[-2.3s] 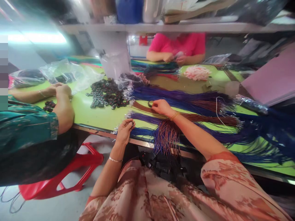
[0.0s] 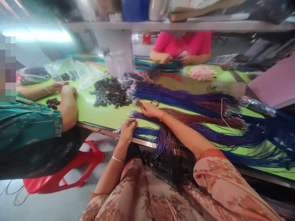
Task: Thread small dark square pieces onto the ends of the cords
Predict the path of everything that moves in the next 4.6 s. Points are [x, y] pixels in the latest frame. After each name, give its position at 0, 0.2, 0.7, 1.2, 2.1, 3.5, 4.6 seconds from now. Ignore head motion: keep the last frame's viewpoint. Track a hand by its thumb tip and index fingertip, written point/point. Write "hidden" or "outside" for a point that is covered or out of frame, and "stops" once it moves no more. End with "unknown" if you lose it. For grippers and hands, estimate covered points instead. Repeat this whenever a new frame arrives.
right hand: [143, 110]/[143, 111] [142, 108]/[142, 110] [136, 107]/[138, 107] [139, 113]/[140, 114] [139, 122]/[141, 122] [143, 101]/[142, 101] [141, 121]/[142, 122]

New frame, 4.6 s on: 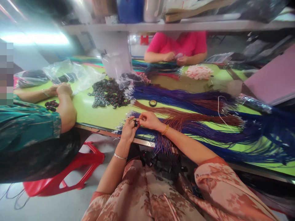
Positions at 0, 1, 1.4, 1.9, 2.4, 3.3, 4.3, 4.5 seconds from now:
small dark square connector: hidden hidden hidden hidden hidden [111, 113] [127, 120] [127, 120]
left hand: [135, 121]/[133, 118] [137, 121]/[135, 118] [138, 124]/[137, 118] [172, 158]/[174, 147] [114, 112]/[118, 107] [112, 112]/[110, 109] [126, 119]/[127, 116] [127, 119]/[128, 116]
right hand: [140, 121]/[141, 122] [139, 122]/[140, 124] [141, 115]/[142, 118] [136, 128]/[137, 127] [136, 127]/[136, 127] [135, 122]/[135, 123] stops

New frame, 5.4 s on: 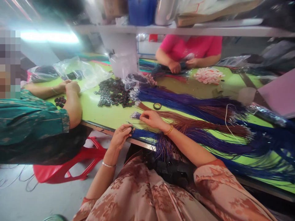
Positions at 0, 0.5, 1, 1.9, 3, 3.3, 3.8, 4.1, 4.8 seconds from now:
small dark square connector: [132, 129] [132, 130] [134, 124] [137, 125] [138, 124] [138, 123] [138, 123] [138, 122] [140, 122]
left hand: [132, 128]/[132, 126] [132, 130]/[132, 127] [133, 123]/[133, 120] [137, 125]/[135, 122] [138, 122]/[137, 120] [138, 122]/[137, 121] [137, 122]/[137, 121] [137, 121]/[136, 119] [140, 123]/[138, 120]
right hand: [140, 120]/[139, 122] [139, 119]/[139, 119] [137, 123]/[139, 124] [140, 126]/[140, 128] [147, 111]/[147, 111] [142, 108]/[142, 110] [136, 106]/[135, 108] [141, 118]/[142, 119] [143, 123]/[144, 123]

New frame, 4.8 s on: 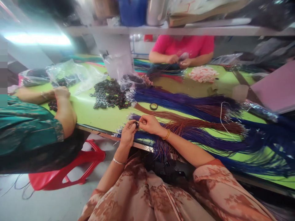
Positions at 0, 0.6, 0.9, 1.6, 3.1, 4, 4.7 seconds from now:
small dark square connector: hidden hidden hidden hidden [121, 116] [132, 122] [132, 128]
left hand: [137, 124]/[135, 121] [138, 125]/[136, 123] [138, 125]/[136, 123] [145, 126]/[147, 122] [121, 116]/[121, 111] [132, 122]/[131, 117] [133, 127]/[132, 124]
right hand: [140, 124]/[140, 125] [141, 125]/[141, 127] [141, 123]/[142, 126] [136, 131]/[137, 131] [131, 118]/[132, 119] [135, 123]/[137, 126] [142, 116]/[141, 119]

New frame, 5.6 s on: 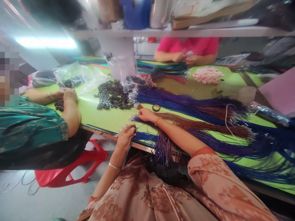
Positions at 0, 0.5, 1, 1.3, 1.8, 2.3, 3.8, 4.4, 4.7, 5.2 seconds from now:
left hand: [135, 128]/[135, 125] [135, 126]/[135, 122] [135, 123]/[135, 120] [135, 123]/[136, 120] [136, 124]/[136, 121] [136, 124]/[136, 122] [135, 124]/[135, 122] [137, 125]/[136, 123] [137, 125]/[135, 123] [175, 158]/[181, 152]
right hand: [140, 116]/[140, 117] [138, 115]/[138, 116] [137, 122]/[138, 124] [139, 126]/[141, 126] [139, 128]/[139, 128] [140, 129]/[139, 128] [139, 124]/[141, 125] [140, 126]/[140, 127] [140, 126]/[141, 128] [141, 123]/[141, 126]

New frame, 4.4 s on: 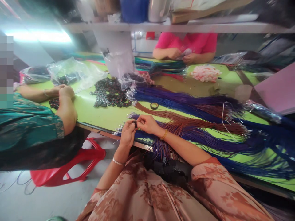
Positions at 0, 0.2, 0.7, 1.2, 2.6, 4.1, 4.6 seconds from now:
small dark square connector: hidden hidden hidden hidden [126, 122] [131, 126] [131, 126]
left hand: [135, 123]/[134, 121] [135, 123]/[134, 121] [173, 156]/[179, 150] [147, 128]/[151, 122] [126, 121]/[128, 116] [131, 125]/[130, 122] [131, 125]/[131, 122]
right hand: [138, 124]/[138, 125] [138, 124]/[139, 127] [139, 121]/[139, 124] [135, 129]/[134, 130] [132, 123]/[134, 125] [144, 118]/[144, 118] [138, 116]/[138, 117]

